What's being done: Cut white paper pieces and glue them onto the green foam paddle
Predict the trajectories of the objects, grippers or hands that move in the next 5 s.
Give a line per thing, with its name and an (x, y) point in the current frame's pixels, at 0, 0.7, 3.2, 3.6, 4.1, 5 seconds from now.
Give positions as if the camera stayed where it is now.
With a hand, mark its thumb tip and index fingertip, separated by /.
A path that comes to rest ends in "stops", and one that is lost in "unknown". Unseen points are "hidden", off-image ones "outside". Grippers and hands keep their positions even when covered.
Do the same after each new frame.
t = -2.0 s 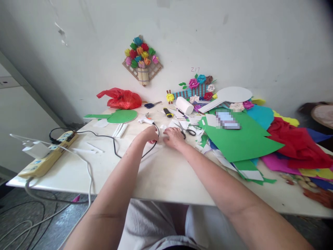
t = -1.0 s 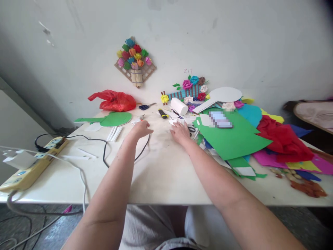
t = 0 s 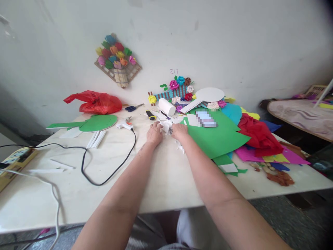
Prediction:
black-handled scissors: (171, 129) (176, 125) (146, 121) (139, 124) (137, 126) (132, 127)
white paper scraps: (166, 126) (168, 127) (176, 116) stops
left hand: (160, 133)/(164, 127) (161, 132)/(164, 129) (142, 120)/(146, 123) (135, 121)/(140, 123) (137, 121)/(141, 123) (133, 121)/(138, 123)
right hand: (174, 133)/(173, 129) (176, 126)/(174, 122) (177, 113)/(180, 112) (154, 128)/(157, 127) (164, 132)/(167, 126) (158, 129)/(163, 123)

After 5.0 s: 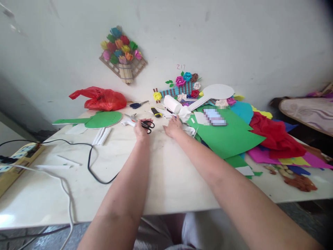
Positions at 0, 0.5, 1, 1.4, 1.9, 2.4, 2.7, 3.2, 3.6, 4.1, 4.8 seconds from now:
black-handled scissors: (143, 124) (143, 122) (152, 125) (153, 126) (156, 126) (156, 127) (158, 127) (159, 121) (169, 122) (176, 125) (176, 125)
left hand: (139, 118)/(144, 121) (139, 117)/(144, 119) (150, 118)/(154, 121) (151, 120)/(155, 122) (155, 120)/(158, 123) (156, 120)/(158, 123) (157, 120)/(159, 123) (158, 118)/(162, 118) (157, 118)/(160, 121) (149, 125)/(148, 124) (140, 127)/(139, 125)
right hand: (164, 126)/(168, 121) (152, 131)/(153, 126) (158, 133)/(163, 127) (171, 132)/(175, 126) (167, 133)/(167, 127) (168, 132)/(171, 126) (170, 126)/(172, 126) (159, 128)/(159, 123) (169, 127)/(169, 125) (177, 127)/(176, 126) (180, 127)/(178, 126)

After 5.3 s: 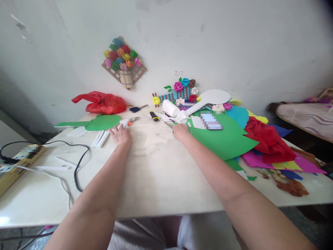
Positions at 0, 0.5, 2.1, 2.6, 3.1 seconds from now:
left hand: (129, 131)/(130, 130) (154, 134)/(150, 129) unknown
right hand: (177, 129)/(175, 129) (157, 137)/(160, 133) unknown

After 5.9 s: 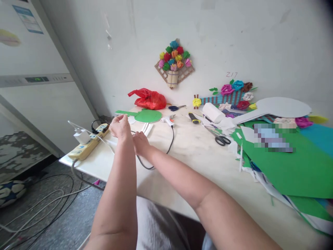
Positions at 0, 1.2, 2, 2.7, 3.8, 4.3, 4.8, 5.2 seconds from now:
green foam paddle: (144, 116) (144, 116) (144, 116) (144, 116) (145, 115) (142, 107) (138, 94) (171, 101)
long white paper strip: (129, 132) (166, 119) (181, 119) (185, 123) (144, 117) (147, 114) (167, 102) (188, 109)
thin white paper strip: hidden (163, 107) (184, 116) (190, 119) (145, 115) (149, 113) (169, 97) (195, 105)
right hand: (129, 146)/(130, 144) (168, 122)/(170, 121) (189, 130)/(189, 129) (187, 128)/(188, 131) (149, 122)/(150, 124) (151, 119)/(152, 121) (165, 106)/(164, 108) (185, 112)/(185, 115)

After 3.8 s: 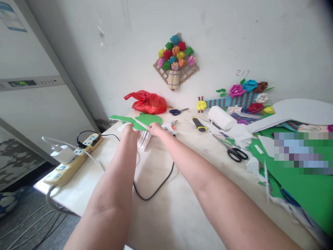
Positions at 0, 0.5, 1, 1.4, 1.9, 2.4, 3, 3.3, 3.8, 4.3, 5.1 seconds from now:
green foam paddle: (143, 122) (139, 113) (133, 98) (174, 107) (193, 115) (196, 133) (197, 129) (202, 131) (204, 132) (201, 130) (194, 127)
long white paper strip: (142, 124) (144, 121) (167, 108) (193, 117) (232, 122) (229, 123) (212, 136) (207, 139) (208, 143) (207, 142) (205, 139)
thin white paper strip: (143, 122) (146, 120) (170, 102) (201, 113) (243, 117) (235, 116) (217, 131) (211, 132) (211, 135) (208, 137) (219, 130)
right hand: (148, 130)/(148, 132) (150, 126)/(150, 129) (165, 113)/(164, 115) (190, 121)/(190, 125) (229, 128)/(230, 129) (228, 127)/(227, 129) (216, 144)/(213, 145) (213, 146)/(211, 148) (215, 147)/(218, 150) (216, 147)/(217, 149) (222, 139)/(219, 140)

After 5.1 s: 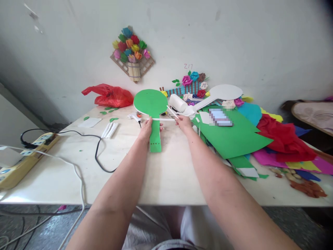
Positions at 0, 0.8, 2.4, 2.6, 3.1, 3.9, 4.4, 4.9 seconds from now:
right hand: (175, 118)/(174, 119) (169, 122)/(167, 121) (161, 118)/(163, 120) stops

